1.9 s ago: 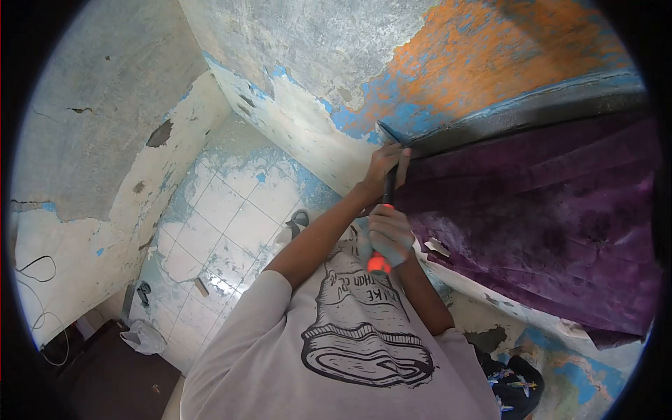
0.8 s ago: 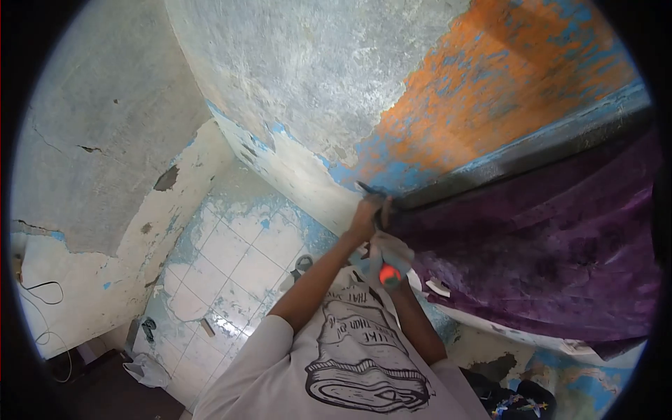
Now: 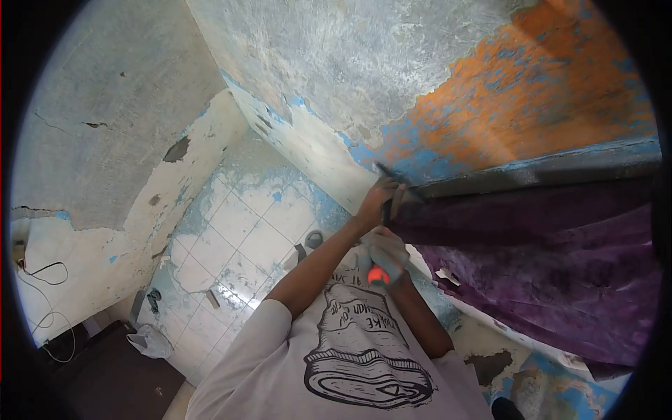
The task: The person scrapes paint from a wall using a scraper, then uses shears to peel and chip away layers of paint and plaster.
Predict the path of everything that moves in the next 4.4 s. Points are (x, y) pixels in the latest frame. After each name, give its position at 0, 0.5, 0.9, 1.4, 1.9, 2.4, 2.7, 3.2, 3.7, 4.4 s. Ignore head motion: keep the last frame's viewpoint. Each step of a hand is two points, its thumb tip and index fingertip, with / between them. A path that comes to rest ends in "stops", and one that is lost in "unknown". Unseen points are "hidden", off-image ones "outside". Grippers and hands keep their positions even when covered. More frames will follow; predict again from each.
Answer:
scraper with black and orange handle: (386, 215) (390, 222) (402, 232) (405, 234) (413, 231) (400, 232) (395, 227) (361, 221) (338, 236) (407, 219)
purple floral curtain: (536, 262) (536, 262) (536, 262) (536, 262) (536, 262) (536, 262) (536, 262) (536, 262) (535, 253) (545, 233)
left hand: (401, 188)/(397, 199) (406, 188)/(406, 198) (422, 196)/(416, 208) (423, 196)/(415, 209) (427, 192)/(419, 202) (423, 192)/(417, 202) (403, 197)/(396, 198) (351, 212)/(344, 192) (432, 255)/(411, 217) (433, 241)/(423, 225)
right hand: (356, 251)/(376, 260) (356, 265)/(371, 273) (372, 274)/(386, 283) (376, 276)/(390, 290) (392, 271)/(407, 287) (367, 274)/(387, 289) (394, 284)/(394, 272) (365, 240)/(358, 220) (346, 257)/(344, 237) (416, 241)/(411, 226)

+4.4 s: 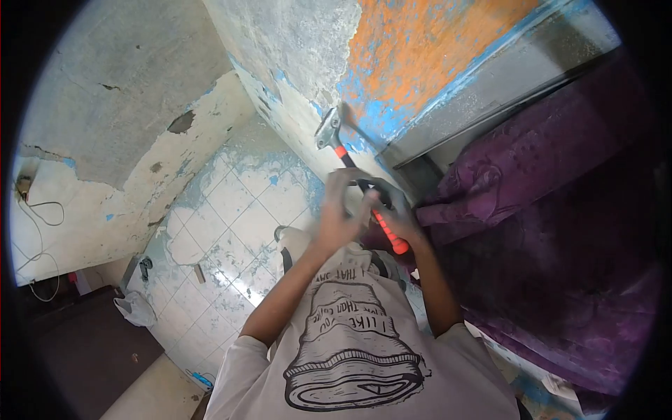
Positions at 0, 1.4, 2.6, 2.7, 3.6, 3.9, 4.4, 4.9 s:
scraper with black and orange handle: (359, 178) (350, 206) (348, 203) (347, 203) (352, 200) (347, 198) (349, 205) (341, 201)
left hand: (375, 194)/(364, 176) (343, 234)/(334, 226) (347, 228)/(337, 223) (347, 229)/(336, 222) (356, 232)/(343, 226) (349, 228)/(338, 223) (346, 228)/(336, 224) (339, 227)/(328, 222)
right hand: (367, 202)/(365, 188) (363, 167)/(355, 185) (351, 156)/(350, 179) (352, 156)/(350, 178) (351, 155)/(349, 175) (349, 156)/(354, 176) (351, 160)/(348, 179) (345, 157)/(346, 175)

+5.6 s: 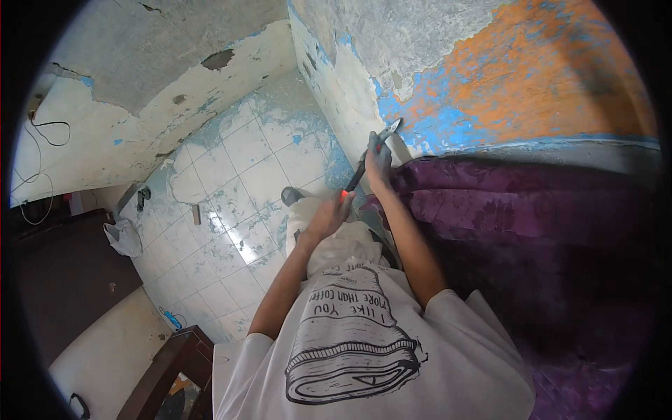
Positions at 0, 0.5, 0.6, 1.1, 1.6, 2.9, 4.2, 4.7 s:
scraper with black and orange handle: (360, 171) (335, 167) (337, 158) (334, 134) (334, 126) (334, 109) (341, 136) (336, 127)
left hand: (352, 196)/(343, 198) (313, 190)/(306, 184) (313, 179)/(308, 167) (310, 144)/(300, 138) (310, 130)/(295, 124) (310, 113)/(294, 106) (319, 142)/(298, 137) (315, 134)/(294, 129)
right hand: (373, 140)/(370, 156) (369, 144)/(356, 152) (377, 136)/(363, 140) (381, 116)/(374, 127) (381, 113)/(372, 123) (379, 103)/(371, 111) (383, 125)/(378, 132) (380, 118)/(375, 125)

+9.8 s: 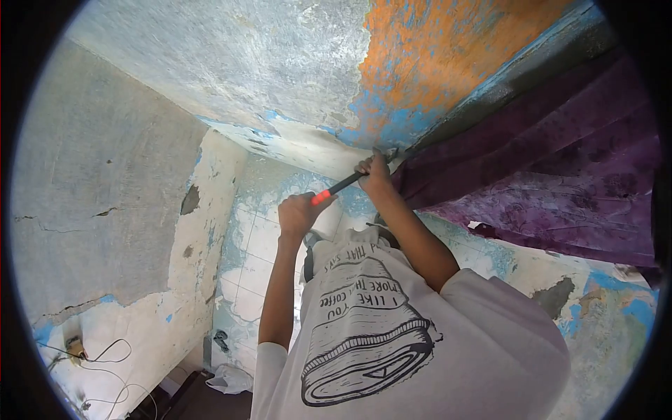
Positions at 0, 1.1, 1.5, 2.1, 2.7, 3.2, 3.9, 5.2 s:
scraper with black and orange handle: (345, 183) (326, 187) (315, 207) (335, 185) (334, 183) (338, 184) (336, 184) (362, 173)
left hand: (333, 200)/(312, 206) (308, 212)/(299, 223) (289, 225)/(297, 243) (313, 202)/(304, 209) (314, 198)/(302, 206) (319, 197)/(306, 205) (319, 200)/(303, 211) (357, 193)/(354, 216)
right hand: (373, 148)/(374, 157) (342, 152)/(340, 160) (345, 178)/(335, 179) (376, 154)/(364, 155) (381, 155)/(367, 154) (384, 155)/(370, 155) (377, 152)/(363, 154) (375, 122)/(368, 142)

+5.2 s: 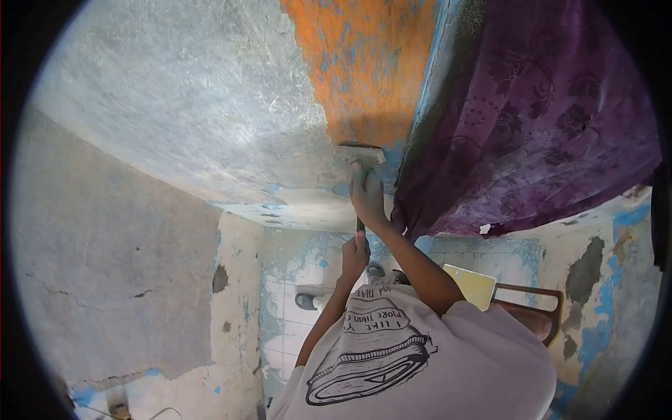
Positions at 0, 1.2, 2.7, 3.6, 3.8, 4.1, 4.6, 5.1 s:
scraper with black and orange handle: (360, 215) (355, 221) (349, 220) (353, 223) (352, 217) (353, 218) (373, 222) (373, 217)
left hand: (362, 234)/(366, 254) (357, 236)/(361, 256) (350, 236)/(349, 250) (355, 241)/(355, 253) (357, 232)/(358, 244) (357, 240)/(353, 245) (376, 244)/(372, 253) (377, 235)/(373, 243)
right hand: (355, 170)/(356, 188) (349, 175)/(350, 201) (336, 181)/(344, 197) (343, 182)/(346, 199) (339, 171)/(345, 187) (348, 179)/(351, 199) (377, 176)/(375, 197) (372, 165)/(374, 189)

